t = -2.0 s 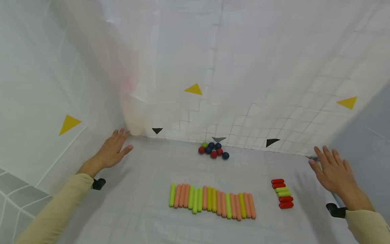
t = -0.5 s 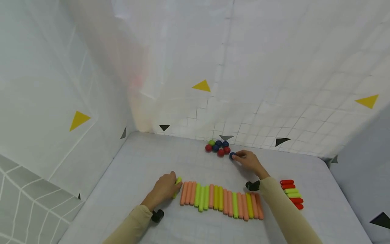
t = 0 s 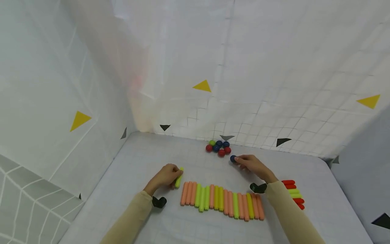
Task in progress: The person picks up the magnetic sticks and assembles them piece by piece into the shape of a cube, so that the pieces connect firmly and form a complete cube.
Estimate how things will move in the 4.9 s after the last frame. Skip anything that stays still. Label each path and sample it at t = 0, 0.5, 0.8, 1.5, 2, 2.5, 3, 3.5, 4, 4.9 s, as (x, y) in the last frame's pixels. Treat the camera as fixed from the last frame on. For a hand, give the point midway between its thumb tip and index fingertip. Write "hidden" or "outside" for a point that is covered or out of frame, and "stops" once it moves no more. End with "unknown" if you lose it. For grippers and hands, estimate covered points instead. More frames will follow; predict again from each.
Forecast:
long lime-green magnetic stick: (179, 178) (193, 172) stops
blue magnetic ball: (233, 159) (217, 161) (207, 159) (197, 158) stops
long lime-green magnetic stick: (198, 195) (198, 195) (198, 195) (198, 195) (198, 195) (198, 194) (197, 194) (201, 185) (210, 161) (207, 159)
left hand: (186, 175) (199, 169) (200, 168) (200, 166) (197, 163) (196, 165) (197, 165) (196, 166) (197, 165) (196, 162)
right hand: (239, 160) (222, 162) (213, 160) (206, 158) (203, 179) (202, 186) (201, 187) (207, 178) (222, 161) (219, 159)

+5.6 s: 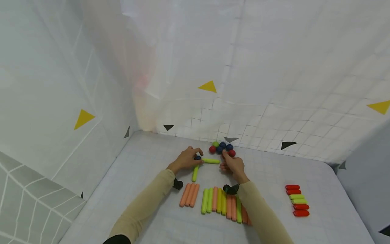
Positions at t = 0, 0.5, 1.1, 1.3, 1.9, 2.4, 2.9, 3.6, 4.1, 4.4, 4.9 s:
long lime-green magnetic stick: (196, 172) (193, 170) (192, 171) (193, 171) (193, 171) (194, 170) (193, 171) (193, 171) (194, 170) (197, 171) (202, 178)
blue magnetic ball: (197, 158) (195, 156) (193, 155) (193, 156) (193, 155) (192, 154) (192, 155) (192, 155) (191, 154) (189, 154) (190, 169)
long lime-green magnetic stick: (211, 161) (209, 159) (208, 159) (208, 159) (207, 159) (206, 157) (206, 158) (206, 158) (205, 157) (204, 154) (200, 160)
red magnetic ball: (225, 155) (223, 157) (220, 159) (219, 160) (220, 160) (219, 157) (218, 158) (218, 158) (217, 155) (217, 151) (208, 153)
long lime-green magnetic stick: (205, 201) (205, 201) (205, 201) (205, 201) (205, 201) (204, 203) (206, 192) (227, 168) (225, 164) (224, 161) (218, 160)
left hand: (207, 159) (205, 158) (204, 158) (204, 158) (203, 158) (203, 157) (202, 157) (202, 158) (202, 157) (201, 157) (198, 164)
right hand: (228, 156) (227, 160) (224, 163) (224, 164) (209, 187) (207, 197) (212, 185) (236, 172) (233, 168) (232, 165) (227, 162)

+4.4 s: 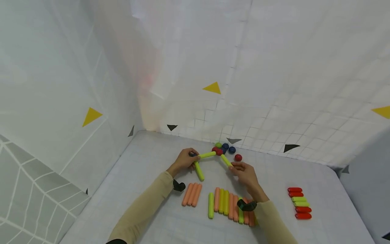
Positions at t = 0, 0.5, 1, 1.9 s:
long lime-green magnetic stick: (199, 171) (204, 178) (210, 178) (210, 180)
blue magnetic ball: (192, 155) (193, 169) (196, 175) (196, 177)
long lime-green magnetic stick: (207, 155) (203, 161) (202, 162) (201, 166)
red magnetic ball: (219, 152) (211, 154) (205, 153) (204, 154)
long lime-green magnetic stick: (227, 162) (220, 161) (217, 159) (216, 160)
left hand: (204, 157) (200, 165) (203, 169) (203, 161)
right hand: (234, 166) (230, 163) (229, 163) (246, 155)

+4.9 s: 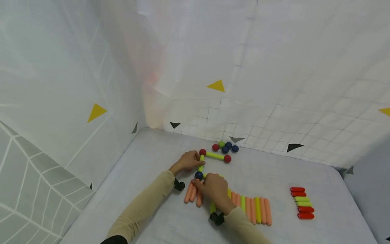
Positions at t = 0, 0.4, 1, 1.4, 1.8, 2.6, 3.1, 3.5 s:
long peach magnetic stick: (194, 192) (200, 196) (204, 192) (205, 187) (229, 170) stops
long peach magnetic stick: (199, 197) (207, 202) stops
left hand: (206, 161) (205, 161) (205, 161) (205, 161) (205, 161) (203, 169) stops
right hand: (204, 186) (203, 188) (209, 183) (211, 178) (231, 164) (231, 168) (233, 158) (220, 145)

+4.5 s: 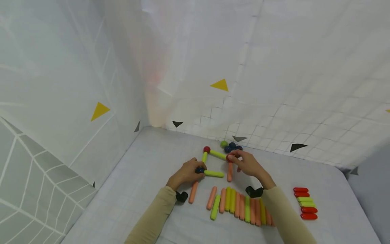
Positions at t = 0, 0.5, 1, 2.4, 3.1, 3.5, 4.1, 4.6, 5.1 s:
red magnetic ball: (230, 158) (236, 179) (230, 177) (227, 177) (227, 177) (227, 178) (232, 179) stops
right hand: (232, 158) (234, 183) (230, 179) (231, 179) (233, 174) (233, 173) (238, 175) (214, 193) (215, 191)

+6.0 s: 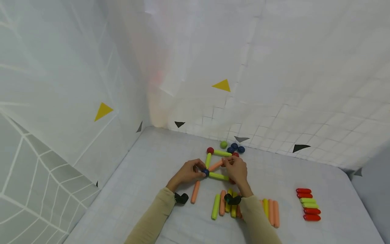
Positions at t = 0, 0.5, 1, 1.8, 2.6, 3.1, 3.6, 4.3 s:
short red magnetic stick: (303, 190) (303, 190) (304, 191) (296, 179) (233, 159) (230, 160) (230, 159) (237, 151)
left hand: (210, 172) (214, 169) (218, 170) stops
right hand: (228, 160) (251, 164) (307, 192) (296, 182) (235, 161) (232, 162) (232, 161) (236, 150)

